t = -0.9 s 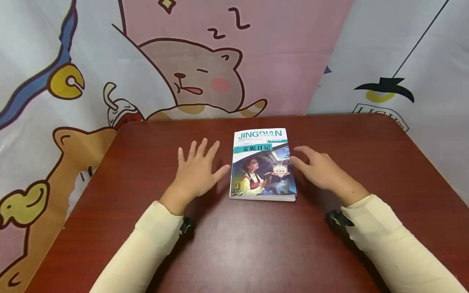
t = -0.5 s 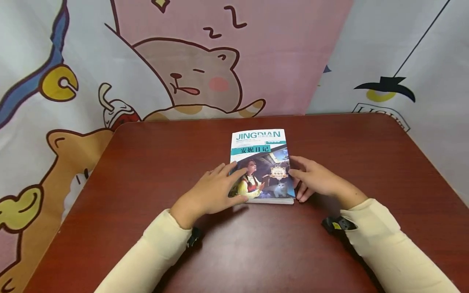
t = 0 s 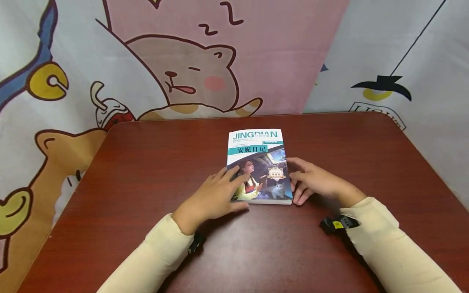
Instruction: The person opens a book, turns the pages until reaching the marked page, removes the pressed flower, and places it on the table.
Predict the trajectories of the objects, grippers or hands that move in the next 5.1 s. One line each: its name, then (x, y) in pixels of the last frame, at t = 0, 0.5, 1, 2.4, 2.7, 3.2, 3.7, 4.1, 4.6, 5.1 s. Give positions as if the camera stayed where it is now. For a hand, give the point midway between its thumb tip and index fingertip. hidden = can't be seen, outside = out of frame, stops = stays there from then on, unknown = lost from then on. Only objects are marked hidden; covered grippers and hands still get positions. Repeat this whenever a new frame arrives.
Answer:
left hand: (256, 189) (255, 185) (255, 187) (254, 186) (254, 185) (253, 185) (251, 186) (251, 181) (245, 177) (239, 170)

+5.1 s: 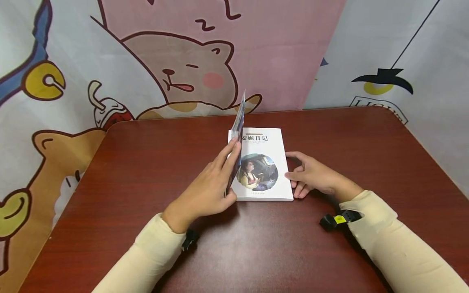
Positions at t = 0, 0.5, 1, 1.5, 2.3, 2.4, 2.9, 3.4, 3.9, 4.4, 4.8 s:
teal and white illustrated paperback book: (257, 161) (254, 161) (252, 161) (245, 161) (237, 161) stops
left hand: (239, 168) (226, 166) (228, 162) (207, 152) (192, 154) (192, 155) (191, 164) (193, 168) (204, 171) (232, 178) (249, 184)

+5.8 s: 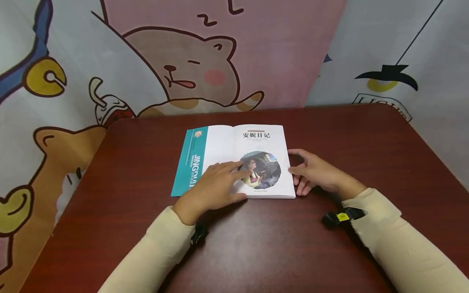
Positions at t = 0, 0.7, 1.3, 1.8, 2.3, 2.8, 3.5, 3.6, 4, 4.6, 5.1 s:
left hand: (254, 185) (254, 184) (254, 184) (253, 184) (251, 188) (245, 191) (245, 191) (246, 190) (252, 189) (253, 176) (241, 161)

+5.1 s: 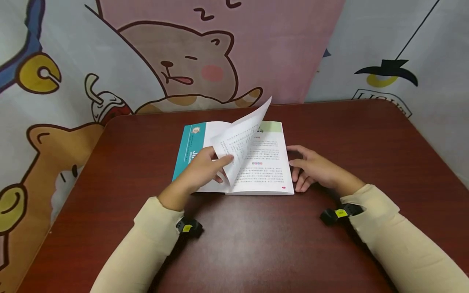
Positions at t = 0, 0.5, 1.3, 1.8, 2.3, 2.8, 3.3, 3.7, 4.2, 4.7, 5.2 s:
left hand: (239, 158) (223, 141) (204, 137) (195, 144) (193, 154) (188, 164) (187, 169) (191, 163) (211, 159) (236, 163) (250, 175)

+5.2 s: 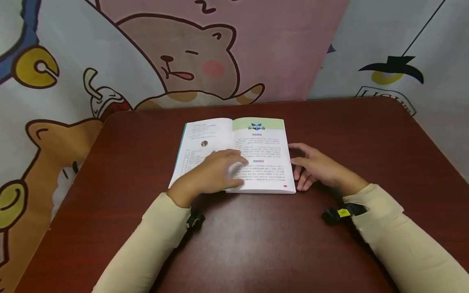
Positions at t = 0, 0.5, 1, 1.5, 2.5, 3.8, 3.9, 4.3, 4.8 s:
left hand: (251, 173) (256, 180) (255, 182) (254, 181) (255, 180) (248, 186) (249, 185) (252, 184) (247, 181)

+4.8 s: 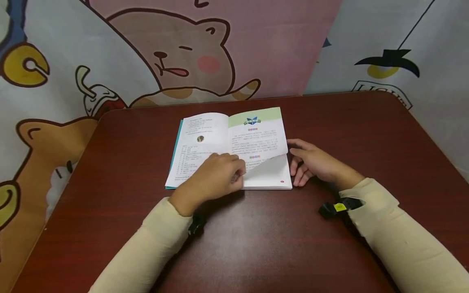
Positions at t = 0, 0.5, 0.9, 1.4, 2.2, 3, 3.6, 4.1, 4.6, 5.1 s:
left hand: (243, 178) (238, 175) (236, 174) (229, 172) (216, 162) (198, 145) (189, 151) (186, 162) (183, 166) (183, 165)

